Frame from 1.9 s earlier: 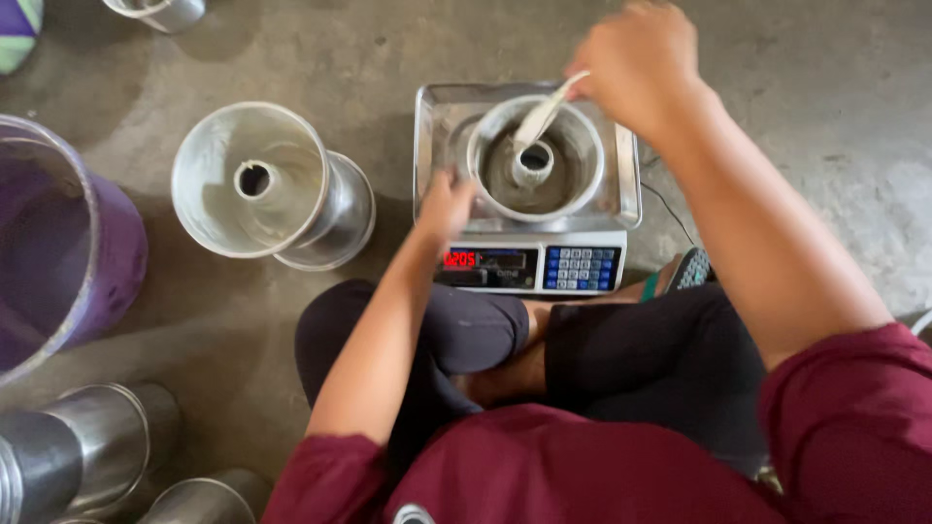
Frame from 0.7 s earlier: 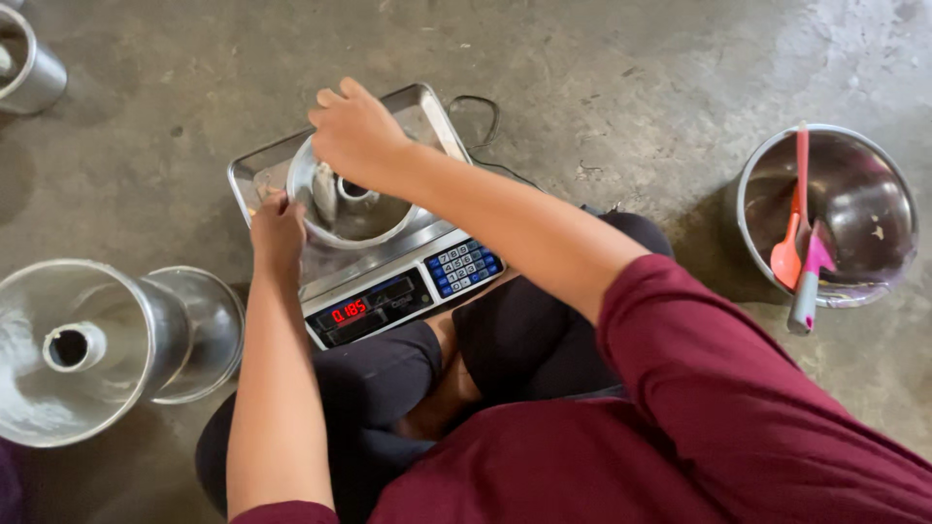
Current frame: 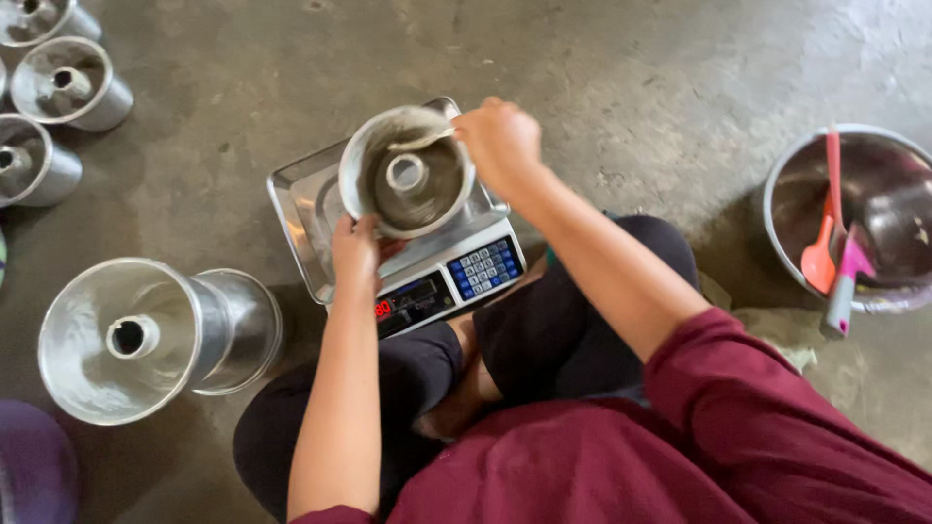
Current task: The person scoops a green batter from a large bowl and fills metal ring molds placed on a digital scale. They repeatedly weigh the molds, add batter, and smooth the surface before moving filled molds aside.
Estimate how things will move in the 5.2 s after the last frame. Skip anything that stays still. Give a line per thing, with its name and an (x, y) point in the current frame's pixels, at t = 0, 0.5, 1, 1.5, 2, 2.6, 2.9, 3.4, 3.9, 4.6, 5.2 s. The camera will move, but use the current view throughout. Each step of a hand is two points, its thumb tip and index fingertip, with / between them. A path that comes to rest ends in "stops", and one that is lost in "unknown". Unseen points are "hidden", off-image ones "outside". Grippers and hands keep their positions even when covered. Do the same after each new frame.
small metal ring mold with gray batter: (406, 172) (735, 177) (802, 239) (824, 272) (838, 277) (904, 282) (892, 277) (855, 270) (858, 254) (457, 192) (386, 196)
white plastic rice paddle: (424, 141) (783, 171) (913, 291) (818, 336) (865, 362) (854, 341) (821, 352) (859, 315) (860, 301) (579, 128) (474, 106)
left hand: (374, 213)/(373, 210) (650, 199)/(647, 196) (709, 248)/(711, 248) (720, 276)/(724, 284) (721, 274)/(726, 280) (780, 306)/(773, 300) (765, 299)/(765, 294) (732, 274)/(739, 284) (731, 262)/(738, 269) (416, 244)/(422, 243) (391, 239)/(392, 240)
right hand: (459, 134)/(458, 132) (837, 203)/(841, 186) outside (869, 391)/(861, 371) outside/(931, 391) (899, 393)/(893, 399) (891, 407)/(845, 416) (918, 377)/outside (907, 371)/(920, 367) (599, 185)/(575, 174) (493, 160)/(482, 157)

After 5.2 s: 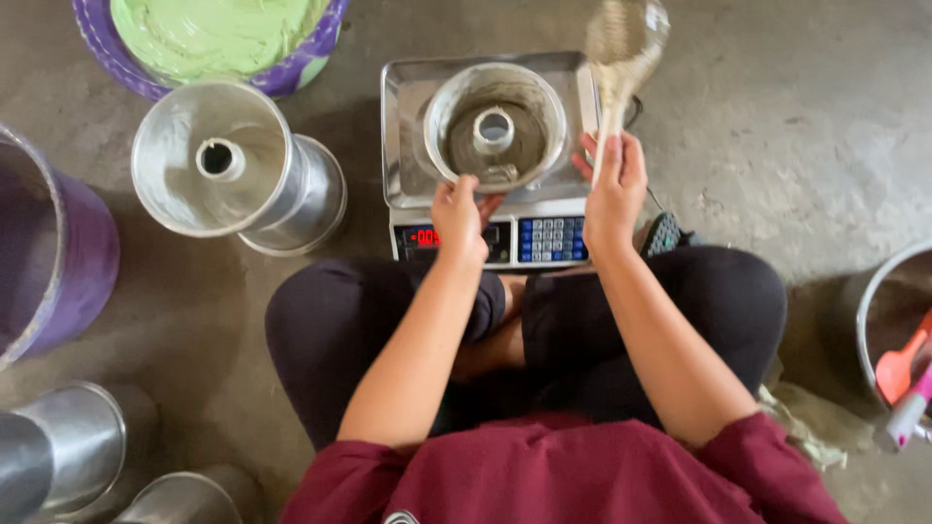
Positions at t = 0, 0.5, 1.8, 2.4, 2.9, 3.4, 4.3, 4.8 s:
small metal ring mold with gray batter: (494, 128) outside outside outside outside outside hidden hidden
white plastic rice paddle: (620, 73) outside (304, 25) (356, 50) (410, 68) (457, 74) (763, 218) (814, 300)
purple basin of green batter: (211, 26) (211, 26) outside outside outside (774, 60) (775, 125) (775, 125)
pale green cloth: (801, 426) (801, 426) (801, 426) (801, 426) (801, 426) (801, 426) (801, 426) (802, 478)
left hand: (472, 176)/(471, 178) outside (350, 83)/(378, 108) (387, 116)/(405, 137) (423, 132)/(433, 154) (454, 140)/(455, 161) (703, 293)/(692, 306) (796, 359)/(798, 362)
right hand: (613, 137)/(601, 131) (659, 52)/(649, 46) outside/(331, 3) outside (802, 17)/(738, 28) (761, 169)/(712, 162) (875, 362)/(882, 349) (743, 397)/(757, 388)

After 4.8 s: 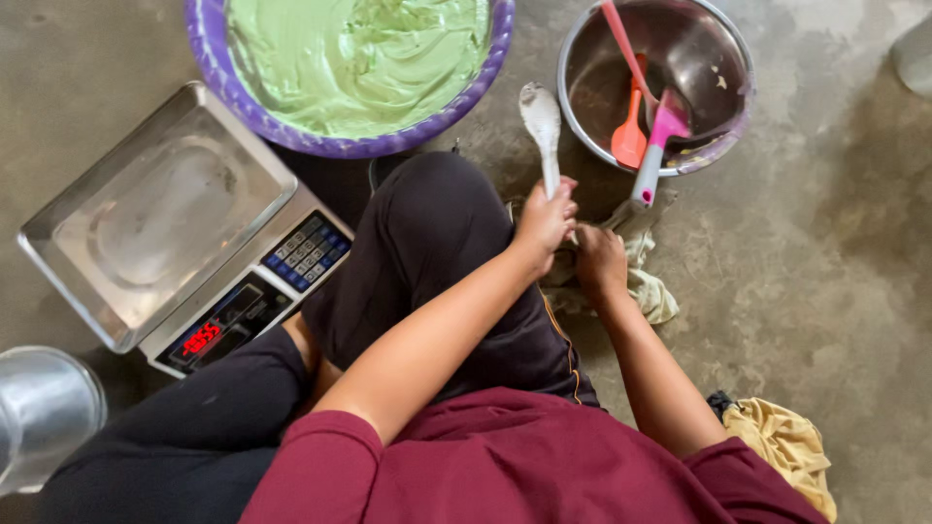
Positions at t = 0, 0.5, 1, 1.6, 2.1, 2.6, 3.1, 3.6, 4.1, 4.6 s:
white plastic rice paddle: (543, 131) (543, 135) (526, 144) (552, 132) (545, 128) (554, 129) (558, 126) (554, 45) (579, 66) (557, 64)
pale green cloth: (635, 269) (610, 241) (582, 212) (603, 253) (584, 258) (597, 274) stops
pink spatula with gray handle: (660, 141) (660, 141) (660, 141) (660, 141) (660, 141) (660, 141) (735, 98) (636, 157) (639, 144) (687, 133)
left hand: (568, 184)/(573, 185) (564, 191)/(565, 201) (590, 210)/(549, 189) (537, 175)/(563, 206) (541, 173)/(594, 184) (541, 171)/(594, 181) (533, 170)/(590, 182) (524, 115)/(553, 135) (539, 132)/(553, 146) (537, 128)/(545, 142)
right hand: (576, 238)/(580, 223) (650, 208)/(619, 209) (620, 189)/(596, 186) (571, 189)/(566, 174) (601, 176)/(584, 182) (685, 194)/(638, 206) (692, 178)/(668, 175) (684, 231)/(685, 189) (642, 211)/(651, 173) (695, 194)/(708, 154)

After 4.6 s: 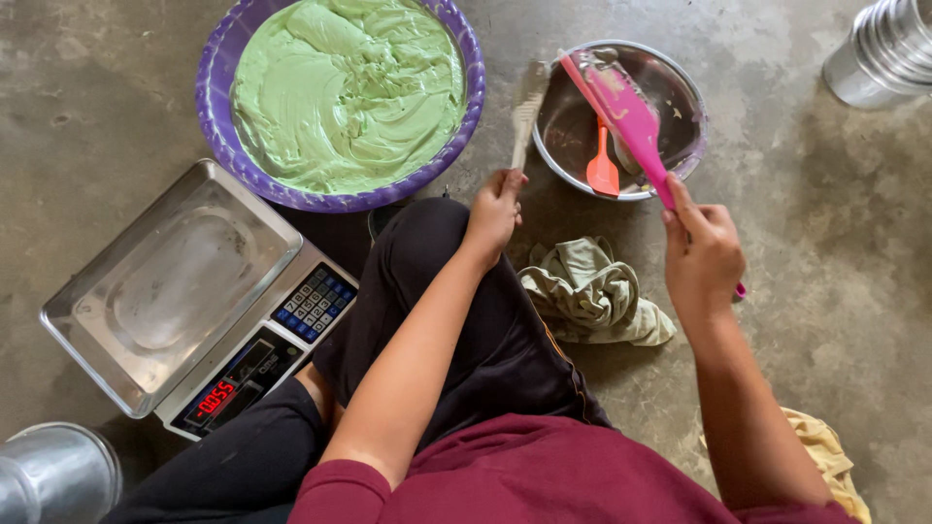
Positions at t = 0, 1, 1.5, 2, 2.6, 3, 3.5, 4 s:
white plastic rice paddle: (527, 114) (543, 114) (540, 122) (541, 125) (549, 132) (543, 127) (534, 118) (534, 117)
pink spatula with gray handle: (650, 160) (614, 205) (603, 212) (613, 211) (632, 193) (588, 217) (605, 216) (613, 203)
left hand: (516, 170)/(526, 181) (509, 190)/(515, 158) (505, 192)/(512, 161) (508, 188)/(514, 159) (510, 190)/(517, 161) (507, 194)/(517, 162) (515, 182)/(517, 176) (519, 181)/(525, 169)
right hand: (667, 213)/(671, 176) (641, 254)/(644, 221) (632, 261)/(633, 230) (638, 257)/(640, 226) (655, 246)/(661, 215) (615, 268)/(618, 238) (625, 261)/(630, 230) (637, 253)/(640, 224)

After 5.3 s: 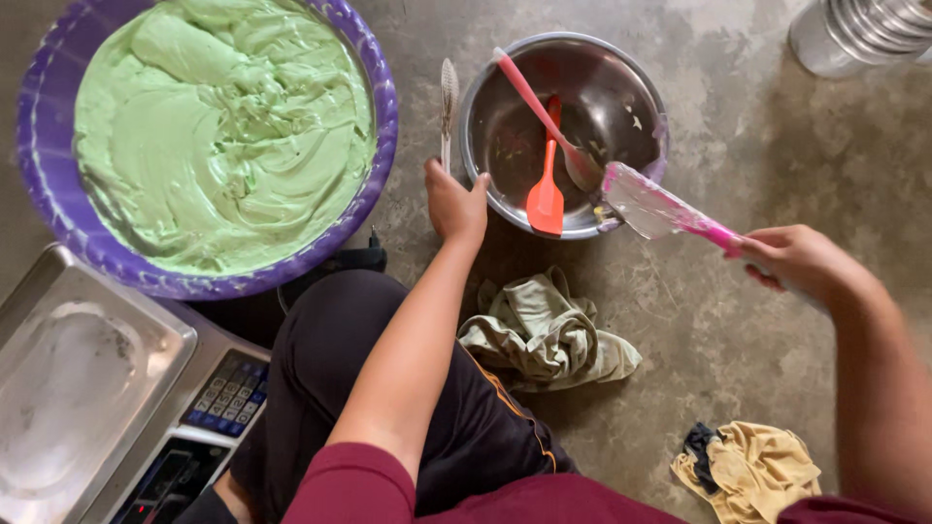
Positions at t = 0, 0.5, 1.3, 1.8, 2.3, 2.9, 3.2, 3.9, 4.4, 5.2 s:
white plastic rice paddle: (447, 109) (456, 111) (454, 121) (454, 121) (457, 122) (449, 124) (449, 120) (448, 119) (449, 121) (442, 169)
pink spatula with gray handle: (696, 223) (761, 232) (650, 215) (684, 244) (715, 257) (590, 227) (604, 253) (624, 290) (664, 307) (586, 210)
left hand: (485, 174)/(436, 159) (494, 173)/(446, 166) (500, 179)/(447, 179) (499, 180)/(448, 180) (501, 180)/(447, 179) (480, 171)/(463, 184) (480, 172)/(464, 183) (479, 172)/(462, 183) (482, 174)/(462, 182) (493, 223)/(474, 225)
right hand: (736, 243)/(728, 261) (815, 249)/(804, 262) (649, 252)/(642, 254) (693, 272)/(683, 276) (734, 290)/(733, 287) (597, 279)/(606, 246) (610, 305)/(616, 270) (641, 336)/(639, 300) (671, 354)/(678, 320) (593, 248)/(591, 210)

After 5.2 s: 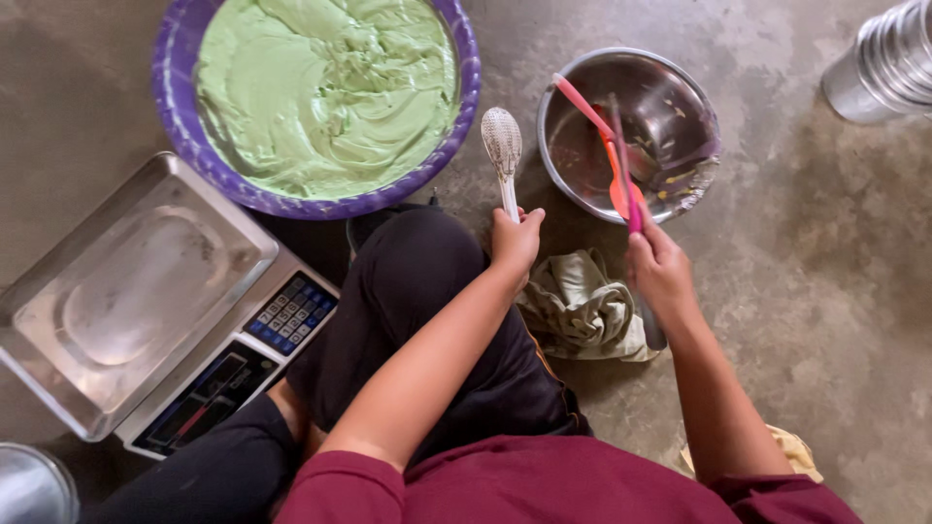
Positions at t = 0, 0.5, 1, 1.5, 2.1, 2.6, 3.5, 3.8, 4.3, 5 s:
white plastic rice paddle: (502, 154) (524, 123) (521, 138) (520, 134) (485, 118) (313, 228) (139, 255) (165, 173) (247, 159) (262, 158)
pink spatula with gray handle: (632, 204) (681, 247) (659, 261) (662, 319) (595, 210) (600, 184) stops
large empty metal ring mold: hidden hidden hidden hidden hidden outside outside (49, 304) (123, 266) (123, 266)
left hand: (541, 209)/(522, 210) (552, 176)/(530, 183) (547, 189)/(528, 198) (549, 186)/(527, 194) (532, 177)/(518, 194) (318, 296)/(344, 264) outside (88, 355)/(86, 357) (289, 308)/(286, 306) (351, 311)/(348, 302)
right hand: (636, 236)/(637, 203) (678, 285)/(697, 257) (651, 301)/(672, 270) (657, 355)/(679, 325) (594, 229)/(596, 206) (501, 209)/(501, 183) (205, 312)/(186, 313) (227, 235)/(209, 238) (287, 214)/(273, 216) (298, 214)/(284, 215)

